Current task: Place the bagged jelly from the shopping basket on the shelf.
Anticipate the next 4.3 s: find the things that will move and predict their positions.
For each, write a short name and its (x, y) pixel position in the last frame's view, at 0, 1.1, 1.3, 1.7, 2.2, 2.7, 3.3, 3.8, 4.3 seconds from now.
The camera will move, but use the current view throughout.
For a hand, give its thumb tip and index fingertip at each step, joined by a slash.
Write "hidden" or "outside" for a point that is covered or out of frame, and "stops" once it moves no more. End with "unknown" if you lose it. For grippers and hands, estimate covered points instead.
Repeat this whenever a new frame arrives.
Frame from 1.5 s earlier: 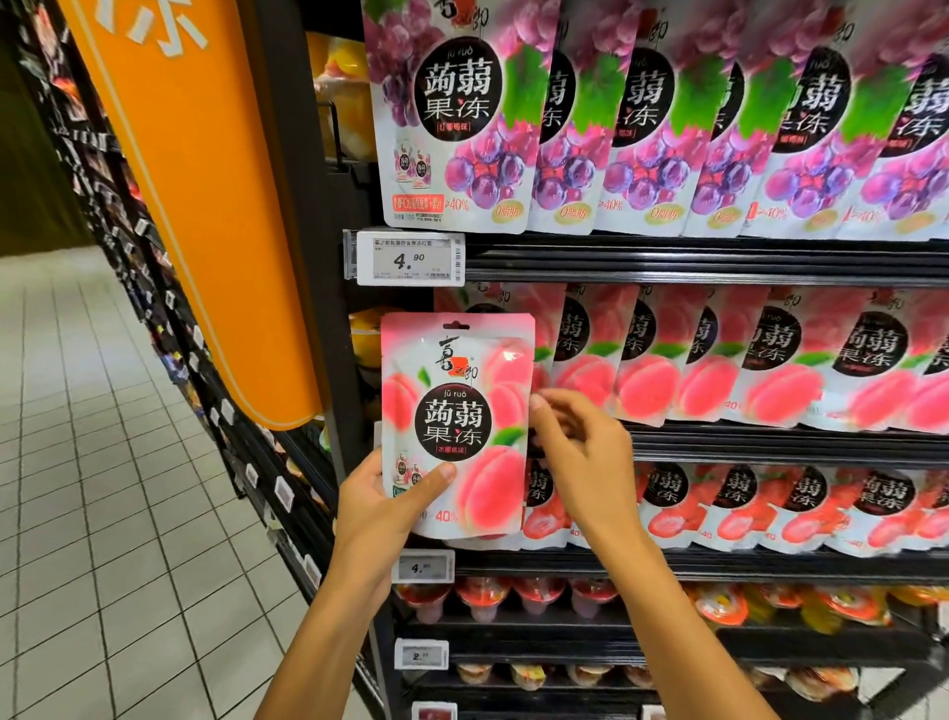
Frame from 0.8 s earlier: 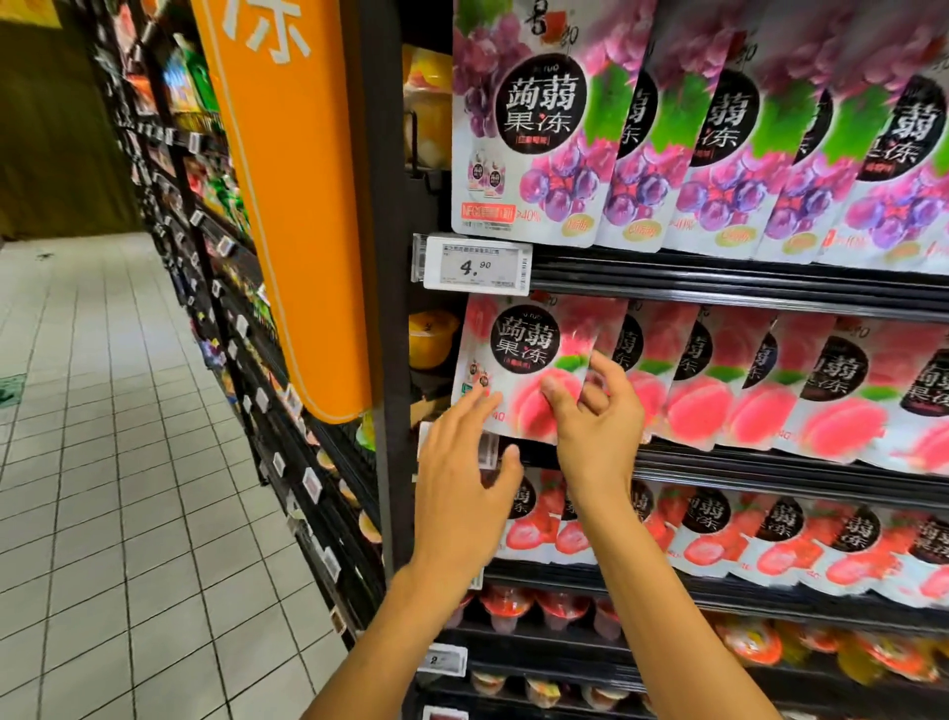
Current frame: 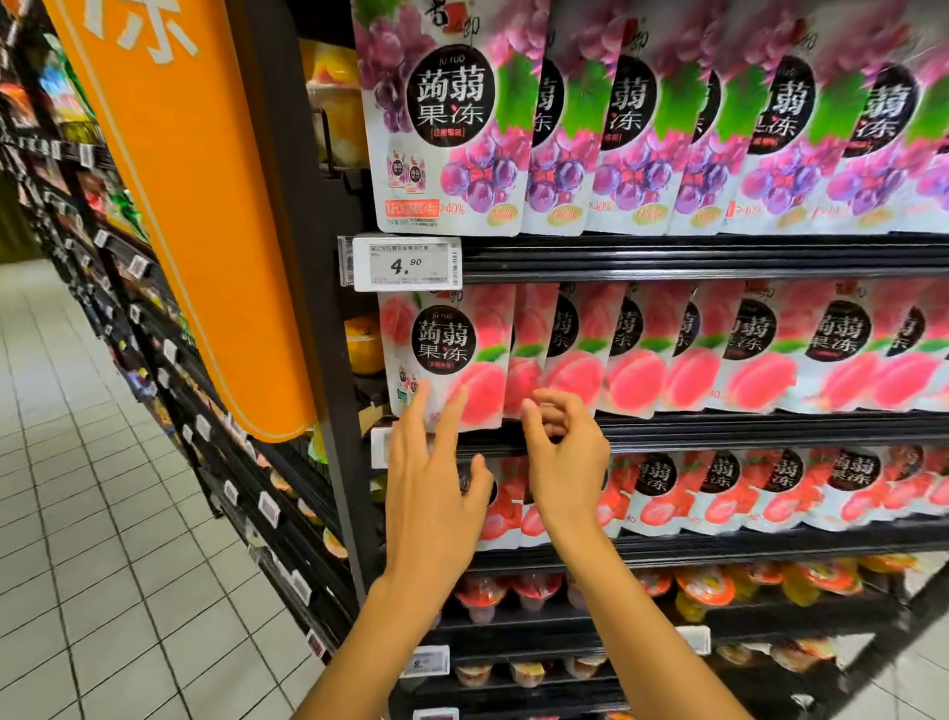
pink peach jelly pouch: (529, 349) (550, 349) stops
pink peach jelly pouch: (581, 344) (605, 347) stops
pink peach jelly pouch: (641, 347) (641, 347) (641, 347) (641, 347) (652, 343) (669, 348) (688, 343) (719, 347) (719, 347)
pink peach jelly pouch: (700, 346) (700, 346) (700, 346) (700, 346) (700, 346) (700, 346) (751, 341) (773, 343) (813, 342)
left hand: (479, 455)/(462, 385) (489, 460)/(476, 386) (511, 461)/(499, 388) (510, 459)/(494, 394) (597, 464)/(597, 410) (646, 462)/(648, 408) (680, 443)/(685, 387) (699, 445)/(707, 389) (723, 455)/(732, 392)
right hand: (526, 401)/(530, 394) (607, 390)/(611, 388) (606, 391)/(596, 391) (636, 392)/(625, 393) (662, 393)/(662, 385) (684, 399)/(676, 402) (757, 388)/(757, 381) (749, 390)/(741, 398) (819, 388)/(824, 385)

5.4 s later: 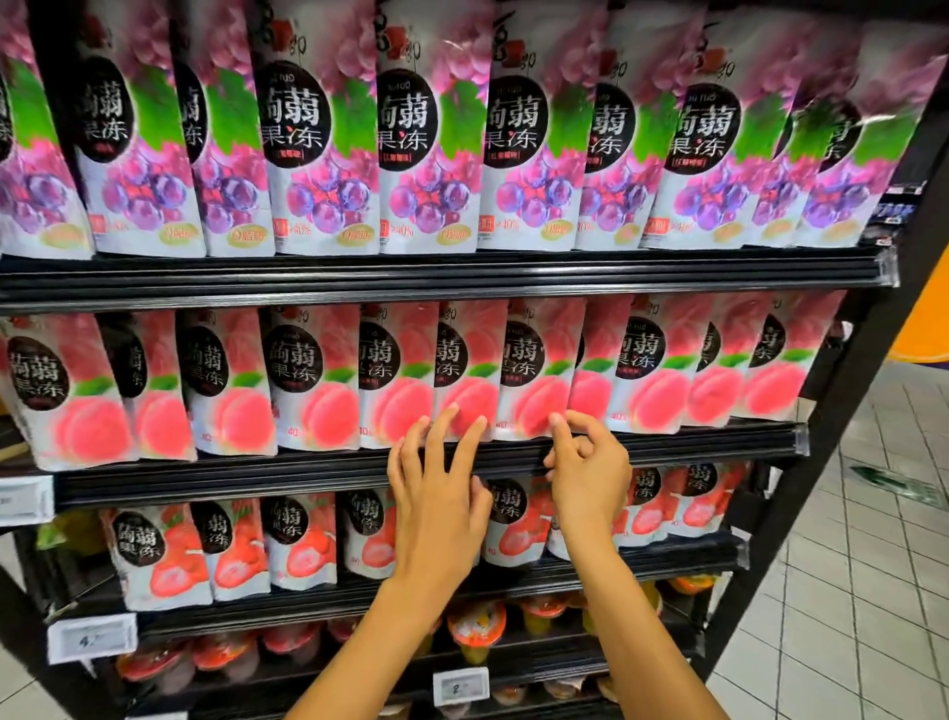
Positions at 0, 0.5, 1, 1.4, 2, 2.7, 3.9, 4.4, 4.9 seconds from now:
pink peach jelly pouch: (469, 368) (434, 370) (434, 370) (434, 370) (434, 370) (434, 370) (434, 370) (434, 370) hidden
pink peach jelly pouch: (537, 367) (542, 363) (503, 366) (503, 366) (503, 366) (503, 366) (503, 366) (503, 366) hidden
pink peach jelly pouch: (598, 361) (596, 362) (616, 361) (568, 363) stops
pink peach jelly pouch: (660, 364) (660, 364) (660, 364) (670, 360) (599, 360) (588, 363) stops
pink peach jelly pouch: (722, 359) (722, 359) (722, 359) (722, 359) (667, 358) (640, 363) (521, 346) stops
pink peach jelly pouch: hidden hidden hidden hidden (729, 353) (725, 348) (707, 357) (622, 344) (622, 344)
left hand: (472, 483)/(475, 423) (529, 475)/(539, 408) (549, 486)/(566, 421) (579, 489)/(597, 418) (621, 472)/(643, 405) (669, 478)/(685, 406) (667, 472)/(684, 400) (642, 553)/(637, 510) (610, 584)/(572, 537)
right hand: (555, 410)/(551, 415) (614, 407)/(617, 405) (634, 407)/(628, 408) (640, 421)/(630, 406) (685, 405)/(679, 407) (724, 405)/(720, 402) (778, 394)/(760, 397) (726, 500)/(724, 493) (677, 519)/(675, 519)

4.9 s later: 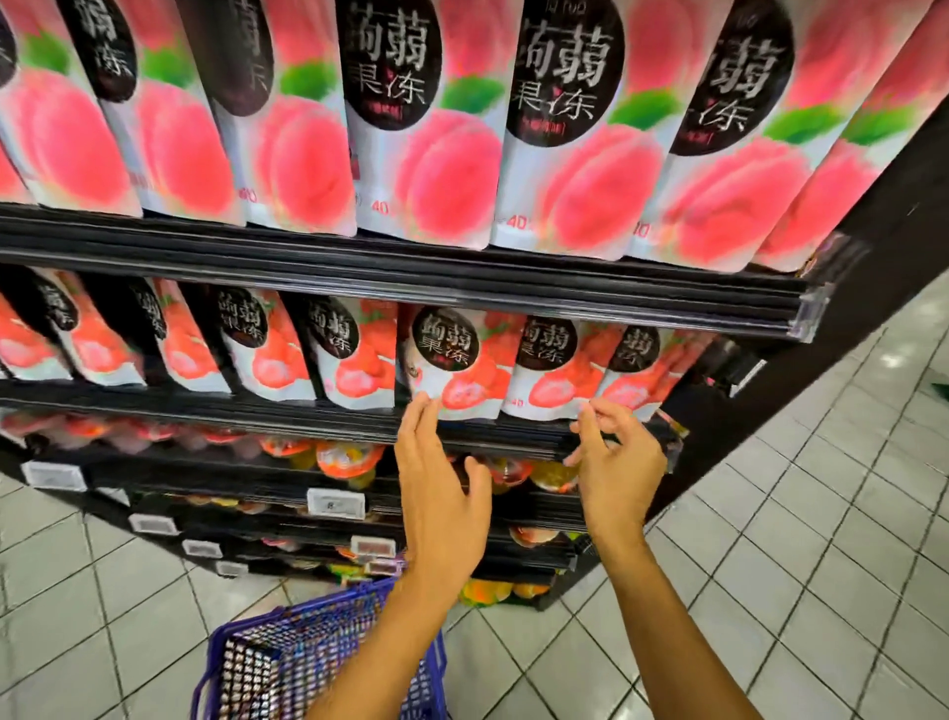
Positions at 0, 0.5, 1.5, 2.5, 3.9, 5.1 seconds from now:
red strawberry jelly pouch: (178, 336) (178, 336) (178, 336) (189, 333) (223, 334) (225, 335)
red strawberry jelly pouch: (264, 341) (264, 341) (264, 341) (278, 345) (306, 347) (306, 347)
red strawberry jelly pouch: (353, 352) (352, 349) (379, 352) (396, 356) stops
red strawberry jelly pouch: (457, 361) (465, 358) (478, 365) stops
left hand: (467, 457)/(431, 395) (419, 452)/(372, 388) (379, 454)/(363, 384) (248, 420)/(212, 347) (249, 437)/(202, 359) (71, 383)/(94, 347)
right hand: (585, 400)/(578, 400) (502, 402)/(508, 394) (433, 387)/(418, 390) (306, 373)/(303, 363) (256, 363)/(260, 349) (184, 362)/(188, 354)

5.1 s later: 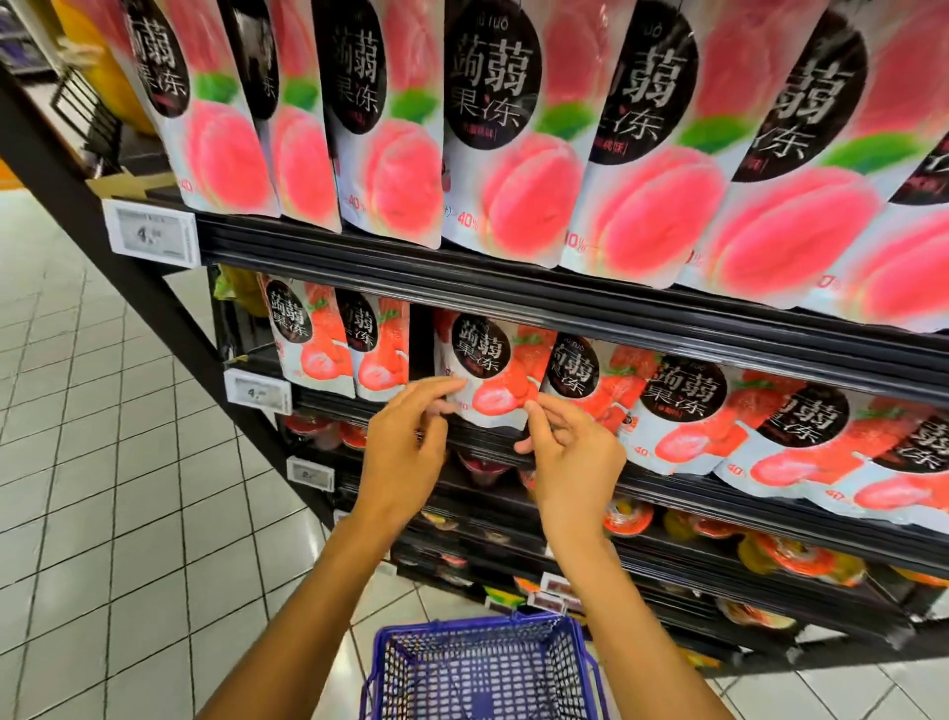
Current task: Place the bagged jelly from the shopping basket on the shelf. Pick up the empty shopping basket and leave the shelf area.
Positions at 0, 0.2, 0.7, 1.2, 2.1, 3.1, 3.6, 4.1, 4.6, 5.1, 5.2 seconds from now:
red strawberry jelly pouch: (304, 334) (304, 334) (303, 329) (310, 332) (326, 323) hidden hidden hidden hidden hidden hidden
red strawberry jelly pouch: (378, 344) (378, 344) (385, 348) (411, 355) (419, 344) hidden hidden hidden hidden hidden hidden
red strawberry jelly pouch: (489, 368) (498, 370) (436, 355) (436, 355) (436, 355) hidden hidden hidden hidden hidden hidden
blue plastic shopping basket: (482, 690) (482, 690) (482, 690) (482, 690) (482, 690) (481, 708) outside outside outside outside outside
left hand: (435, 414)/(465, 382) (418, 403)/(445, 383) (338, 363)/(308, 373) (334, 365)/(268, 303) (337, 407)/(302, 367) outside outside outside outside outside outside
right hand: (533, 404)/(531, 395) (546, 406)/(553, 402) (404, 370)/(407, 361) (452, 385)/(459, 376) (532, 515)/(526, 512) (587, 697)/(600, 690) outside outside (22, 636)/(21, 630) outside outside

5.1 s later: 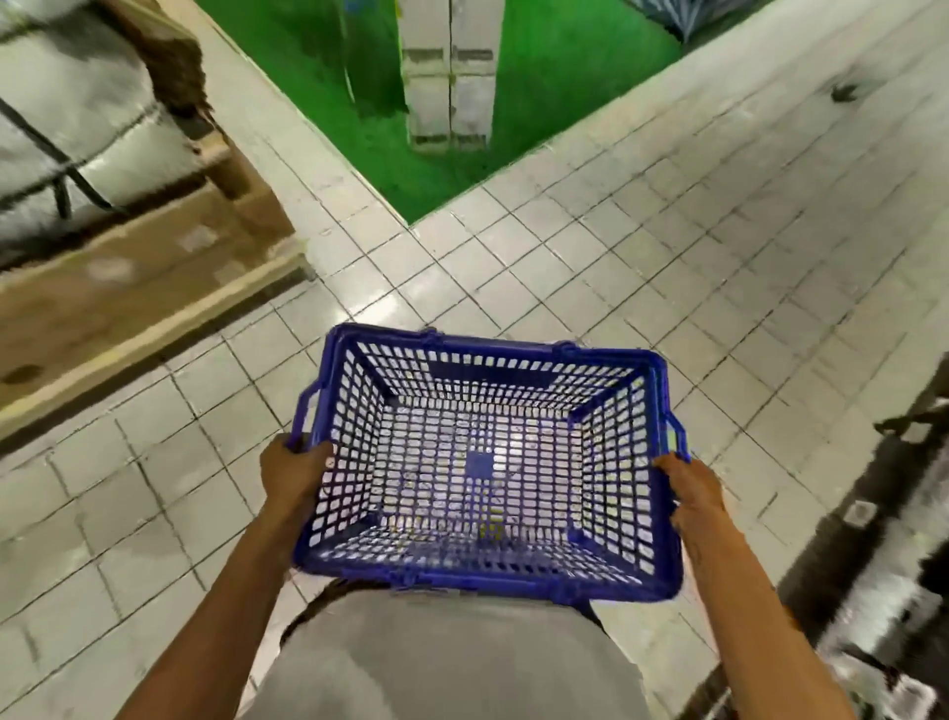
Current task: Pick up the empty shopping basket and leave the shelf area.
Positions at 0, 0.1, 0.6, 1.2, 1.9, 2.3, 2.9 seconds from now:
blue plastic shopping basket: (486, 463) (489, 396) (429, 191) (416, 54) (326, 15) (334, 84) (350, 130)
left hand: (337, 442)/(323, 441) (343, 389)/(327, 391) (304, 203)/(294, 206) (315, 81)/(308, 92) (255, 62)/(249, 67) (282, 130)/(279, 135) (305, 170)/(303, 168)
right hand: (648, 460)/(659, 456) (644, 389)/(653, 389) (552, 166)/(557, 168) (505, 21)/(507, 15) outside (389, 60)/(386, 50) (398, 112)/(397, 106)

